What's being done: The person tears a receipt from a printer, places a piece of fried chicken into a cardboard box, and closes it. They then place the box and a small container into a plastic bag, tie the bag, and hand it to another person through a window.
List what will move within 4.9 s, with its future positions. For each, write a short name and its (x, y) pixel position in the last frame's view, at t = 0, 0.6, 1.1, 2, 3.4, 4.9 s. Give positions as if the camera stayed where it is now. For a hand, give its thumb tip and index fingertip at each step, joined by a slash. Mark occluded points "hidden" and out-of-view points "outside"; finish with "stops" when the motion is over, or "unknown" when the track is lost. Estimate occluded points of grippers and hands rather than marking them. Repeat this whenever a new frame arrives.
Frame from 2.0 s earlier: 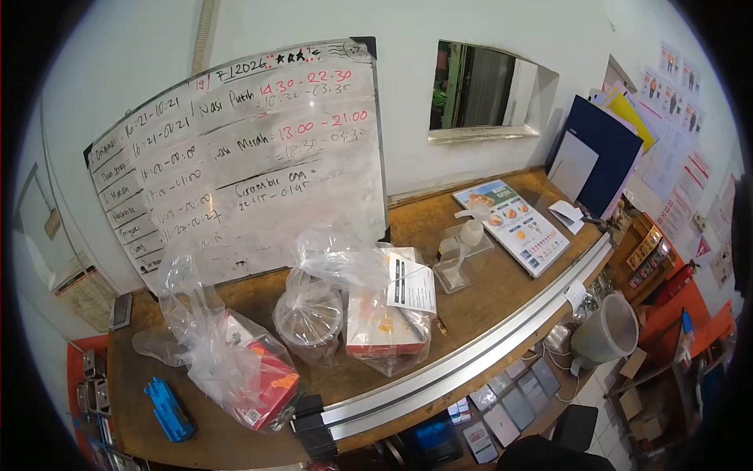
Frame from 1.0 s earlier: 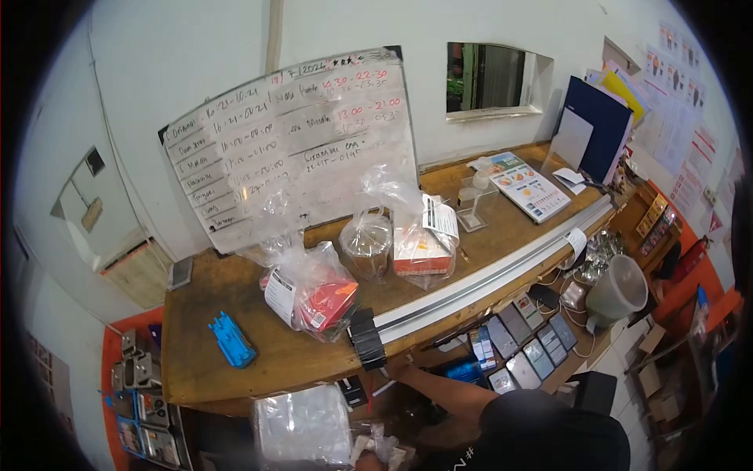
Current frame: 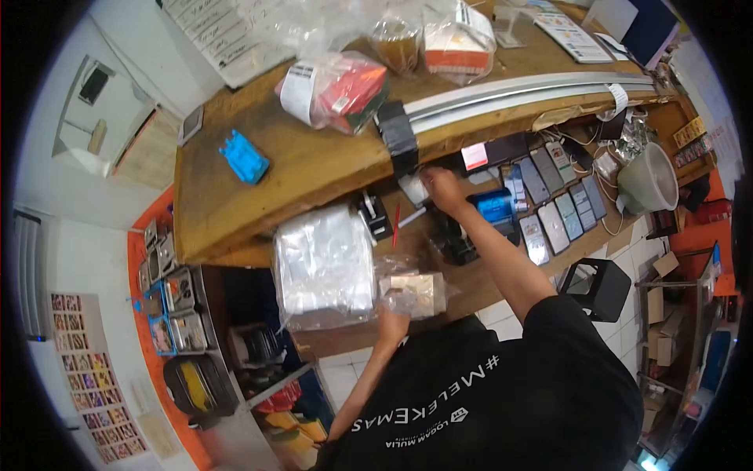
left hand: (412, 301)/(409, 299) (407, 304)/(409, 298) (409, 303)/(409, 301) (403, 308)/(396, 305) (415, 305)/(410, 301) (475, 316)/(469, 315)
right hand: (424, 179)/(423, 179) (426, 276)/(425, 272) (431, 301)/(429, 297) (411, 308)/(412, 301) (419, 307)/(419, 302) (615, 146)/(592, 134)

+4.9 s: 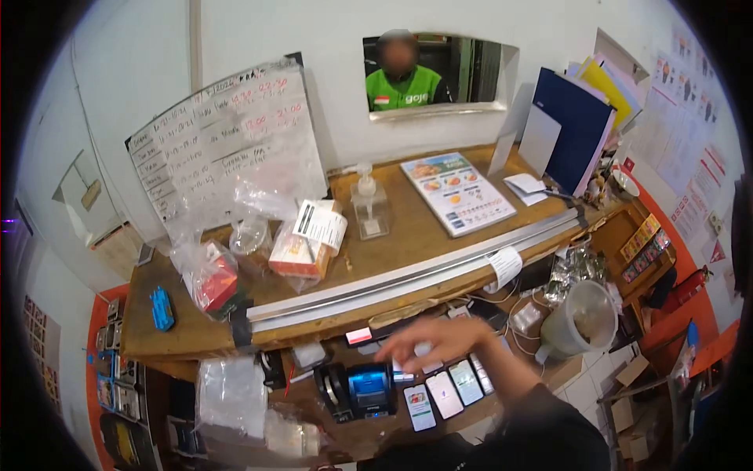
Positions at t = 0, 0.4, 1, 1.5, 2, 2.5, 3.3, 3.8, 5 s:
clear plastic bag with food box: (292, 436) (292, 436) (292, 436) (292, 436) (292, 436) (292, 436) (292, 436) (292, 436) (460, 174)
white paper receipt: hidden (442, 80) (442, 80) (415, 128) (341, 418) (328, 439) (335, 442) (269, 459) (600, 196)
left hand: (332, 466)/(332, 464) (343, 449)/(335, 442) (346, 457)/(344, 452) (351, 450)/(343, 443) (353, 424)/(346, 405) (341, 431)/(339, 429) (346, 426)/(348, 427) (265, 456)/(266, 453) (427, 283)/(437, 249)
right hand: (406, 365)/(383, 353) (453, 126)/(447, 135) (437, 92)/(449, 110) (441, 122)/(437, 125) (362, 418)/(363, 412) (346, 419)/(349, 413) (365, 458)/(371, 459) (307, 465)/(313, 464) (441, 50)/(440, 67)

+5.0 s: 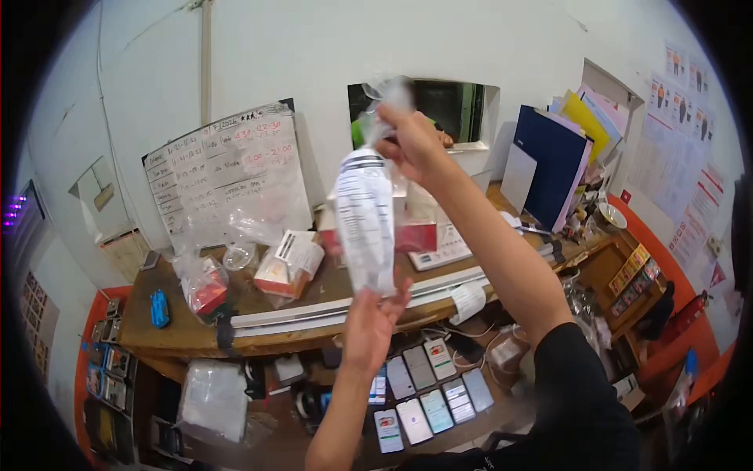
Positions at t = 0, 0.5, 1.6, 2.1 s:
clear plastic bag with food box: (394, 212) (425, 194) hidden hidden
white paper receipt: (366, 221) (422, 197) hidden hidden
left hand: (357, 300)/(377, 275) (354, 442)/(350, 431) outside outside
right hand: (380, 106)/(378, 122) (428, 140)/(432, 128) outside (539, 460)/(546, 456)

